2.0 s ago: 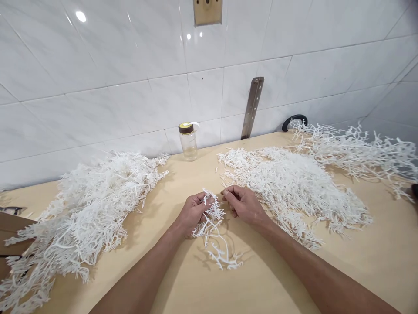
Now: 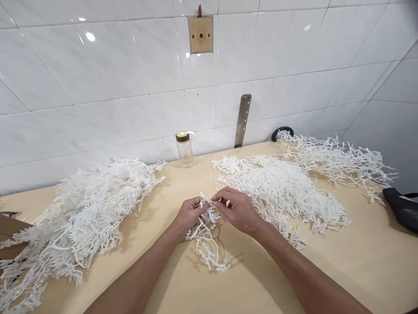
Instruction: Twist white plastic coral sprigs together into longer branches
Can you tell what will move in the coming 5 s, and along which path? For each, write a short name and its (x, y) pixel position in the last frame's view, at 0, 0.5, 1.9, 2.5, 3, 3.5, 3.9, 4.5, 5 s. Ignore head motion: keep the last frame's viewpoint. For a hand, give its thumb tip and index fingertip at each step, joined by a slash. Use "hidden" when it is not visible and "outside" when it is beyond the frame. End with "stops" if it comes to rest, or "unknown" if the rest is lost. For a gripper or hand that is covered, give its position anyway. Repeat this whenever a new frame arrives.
right hand: (216, 202)/(212, 203) (217, 204)/(212, 205) (221, 201)/(219, 205) (219, 199)/(218, 201) (214, 205)/(213, 208) (217, 201)/(218, 206) (218, 205)/(218, 211) (220, 202)/(219, 206) (237, 188)/(233, 185)

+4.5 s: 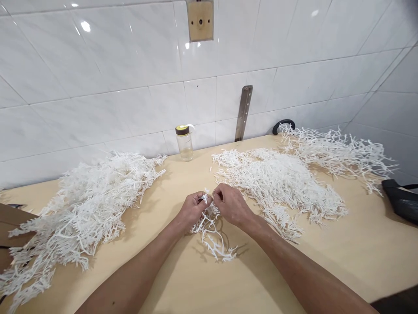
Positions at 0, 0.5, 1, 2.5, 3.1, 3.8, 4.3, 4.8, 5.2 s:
left hand: (216, 200)/(212, 204) (213, 195)/(209, 201) (212, 196)/(209, 201) (215, 198)/(208, 206) (210, 197)/(204, 204) (208, 197)/(205, 200) (204, 199)/(202, 201) (203, 192)/(200, 199) (206, 193)/(202, 198)
right hand: (219, 194)/(218, 198) (236, 180)/(232, 178) (215, 197)/(212, 199) (219, 201)/(218, 207) (215, 202)/(215, 206) (214, 201)/(214, 204) (211, 198)/(211, 203) (220, 188)/(220, 192) (210, 197)/(214, 202)

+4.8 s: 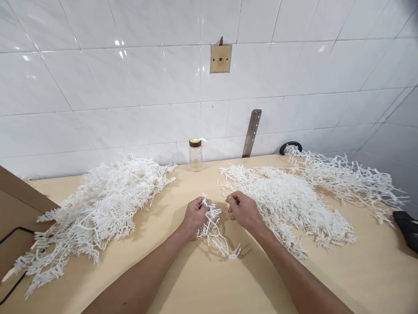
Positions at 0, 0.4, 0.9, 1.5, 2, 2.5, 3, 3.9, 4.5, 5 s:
white plastic coral sprig: (213, 227) (215, 227) (216, 229) (217, 231) (217, 232) (217, 231) (217, 231) (216, 233) (215, 235) (213, 235)
left hand: (213, 201)/(209, 207) (215, 201)/(211, 207) (216, 202)/(213, 209) (217, 204)/(217, 208) (214, 209)/(216, 210) (213, 209)/(214, 213) (216, 207)/(214, 215) (212, 209)/(212, 216) (210, 212)/(213, 216) (210, 213)/(211, 218)
right hand: (229, 199)/(228, 203) (219, 206)/(222, 211) (217, 205)/(220, 216) (219, 207)/(221, 214) (221, 206)/(221, 211) (220, 205)/(216, 210) (222, 205)/(216, 209) (221, 208)/(219, 214) (222, 213)/(224, 218) (225, 212)/(224, 218)

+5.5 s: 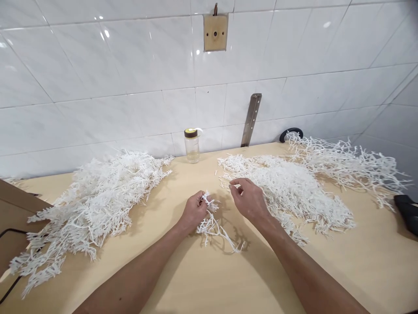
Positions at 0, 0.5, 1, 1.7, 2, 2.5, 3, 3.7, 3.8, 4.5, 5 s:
white plastic coral sprig: (212, 222) (212, 218) (212, 218) (212, 220) (212, 220) (214, 221) (215, 215) (214, 213) (214, 216) (210, 220) (214, 217)
left hand: (212, 197)/(208, 205) (211, 194)/(207, 202) (214, 197)/(210, 203) (215, 199)/(211, 206) (214, 198)/(209, 206) (208, 203)/(209, 206) (213, 191)/(216, 203) (208, 187)/(215, 200) (211, 189)/(216, 202) (213, 194)/(211, 205) (211, 192)/(216, 202)
right hand: (233, 187)/(230, 187) (215, 202)/(213, 201) (215, 200)/(214, 201) (218, 200)/(214, 203) (217, 201)/(216, 206) (220, 200)/(219, 205) (239, 184)/(240, 183) (221, 195)/(221, 200) (222, 194)/(223, 200) (222, 190)/(224, 200) (222, 188)/(227, 198)

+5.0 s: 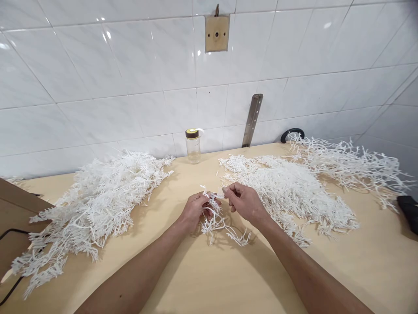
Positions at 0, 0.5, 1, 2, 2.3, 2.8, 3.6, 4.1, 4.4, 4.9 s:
white plastic coral sprig: (216, 218) (215, 220) (215, 219) (211, 218) (209, 218) (208, 214) (211, 218) (212, 218) (210, 216) (204, 213)
left hand: (213, 192)/(218, 203) (220, 199)/(214, 204) (219, 197)/(211, 204) (215, 194)/(209, 203) (215, 193)/(208, 203) (210, 191)/(208, 201) (216, 197)/(211, 205) (216, 194)/(210, 203) (216, 196)/(208, 204) (209, 195)/(204, 203)
right hand: (224, 188)/(228, 198) (222, 189)/(226, 200) (220, 197)/(221, 202) (215, 201)/(217, 205) (216, 202)/(218, 207) (226, 188)/(230, 191) (215, 198)/(216, 203) (216, 199)/(217, 205) (214, 202)/(215, 208) (209, 211)/(210, 219)

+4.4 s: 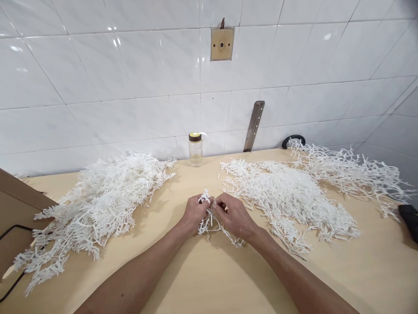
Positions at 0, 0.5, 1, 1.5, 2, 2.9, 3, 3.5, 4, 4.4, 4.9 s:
white plastic coral sprig: (212, 219) (206, 216) (211, 218) (211, 222) (212, 221) (214, 228) (215, 227) (214, 217) (221, 223) stops
left hand: (217, 199)/(210, 206) (211, 197)/(205, 206) (213, 197)/(211, 205) (214, 201)/(213, 209) (216, 200)/(213, 208) (213, 207)/(211, 210) (213, 207)/(211, 210) (209, 191)/(215, 197) (214, 193)/(216, 189) (219, 197)/(218, 202) (219, 202)/(214, 189)
right hand: (216, 205)/(217, 211) (211, 214)/(212, 221) (229, 195)/(230, 195) (216, 201)/(215, 204) (219, 203)/(218, 205) (220, 208)/(220, 213) (217, 209)/(220, 214) (242, 189)/(240, 187) (220, 200)/(220, 205) (225, 196)/(224, 196) (224, 201)/(223, 200)

